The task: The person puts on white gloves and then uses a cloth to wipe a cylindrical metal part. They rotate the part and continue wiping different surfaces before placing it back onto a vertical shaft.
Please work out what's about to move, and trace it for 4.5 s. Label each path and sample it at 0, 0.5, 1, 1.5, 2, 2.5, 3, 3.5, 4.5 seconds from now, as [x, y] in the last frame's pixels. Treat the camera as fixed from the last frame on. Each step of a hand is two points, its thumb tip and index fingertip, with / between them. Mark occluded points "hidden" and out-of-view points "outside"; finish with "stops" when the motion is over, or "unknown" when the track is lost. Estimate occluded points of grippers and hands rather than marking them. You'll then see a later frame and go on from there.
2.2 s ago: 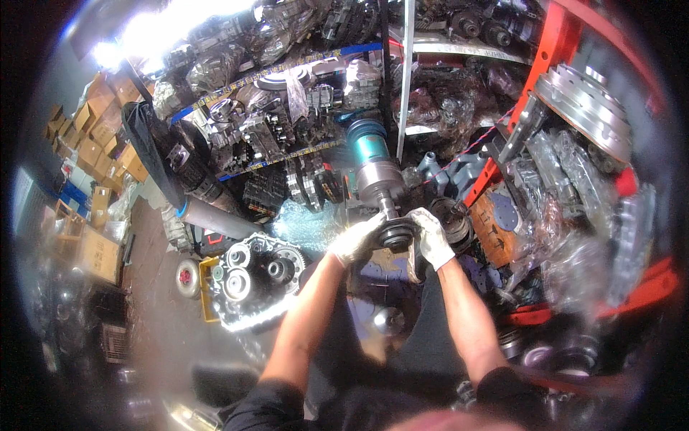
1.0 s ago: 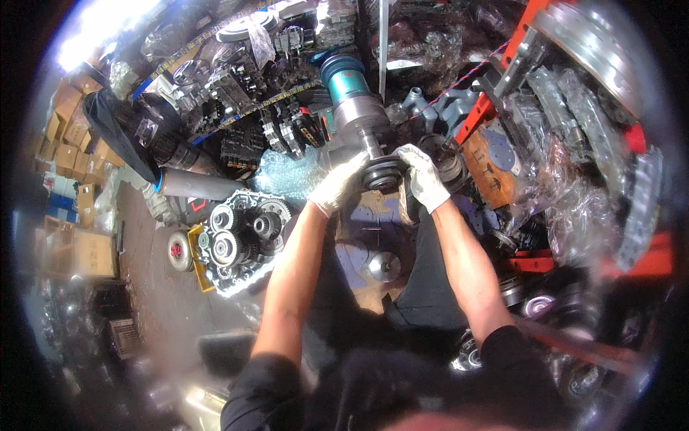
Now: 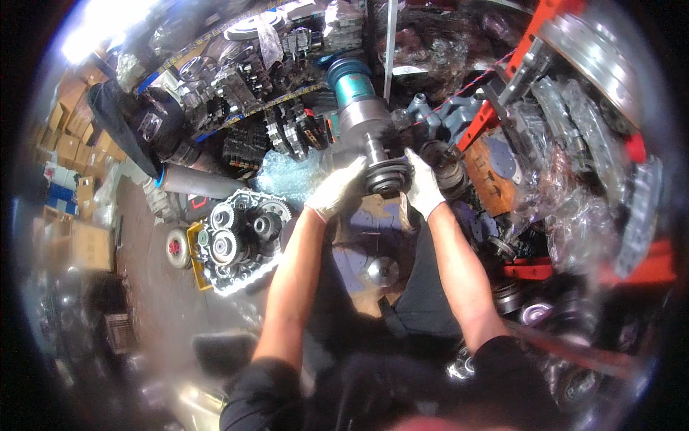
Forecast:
left hand: [362, 160]/[370, 168] [347, 163]/[357, 157] [357, 167]/[359, 153] [356, 171]/[362, 163] [362, 174]/[366, 162] [376, 198]/[367, 159] [382, 194]/[371, 157] stops
right hand: [408, 151]/[396, 155] [405, 158]/[390, 161] [409, 155]/[395, 159] [409, 154]/[394, 156] [409, 154]/[394, 157] [408, 152]/[393, 155] [415, 151]/[395, 154] [414, 153]/[396, 155] [393, 191]/[400, 157]

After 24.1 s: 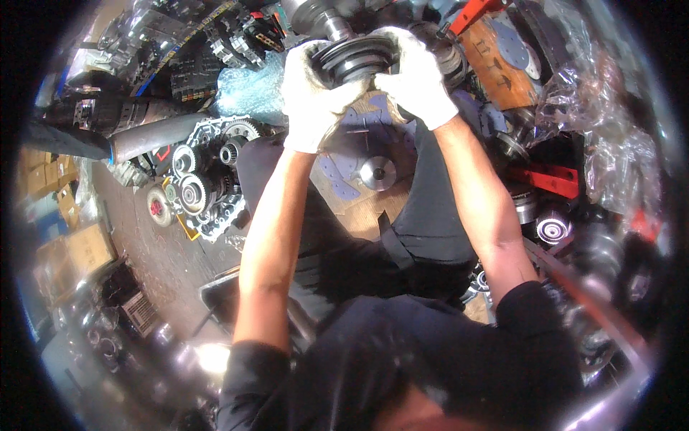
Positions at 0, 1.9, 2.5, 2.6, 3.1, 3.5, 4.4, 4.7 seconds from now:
purple sanding disc: hidden [317, 105] [327, 144] [330, 154] [337, 110] [274, 88] [316, 71] [314, 72]
left hand: [369, 78]/[326, 46] [322, 108]/[315, 104] [338, 124]/[339, 123] [347, 127]/[349, 125] [326, 129]/[333, 110] [277, 96]/[277, 81] [353, 92]/[327, 52] [355, 94]/[322, 58]
right hand: [377, 72]/[377, 32] [481, 60]/[482, 39] [432, 130]/[436, 99] [373, 145]/[378, 112] [375, 120]/[364, 116] [370, 117]/[356, 116] [403, 97]/[394, 86] [400, 98]/[392, 91]

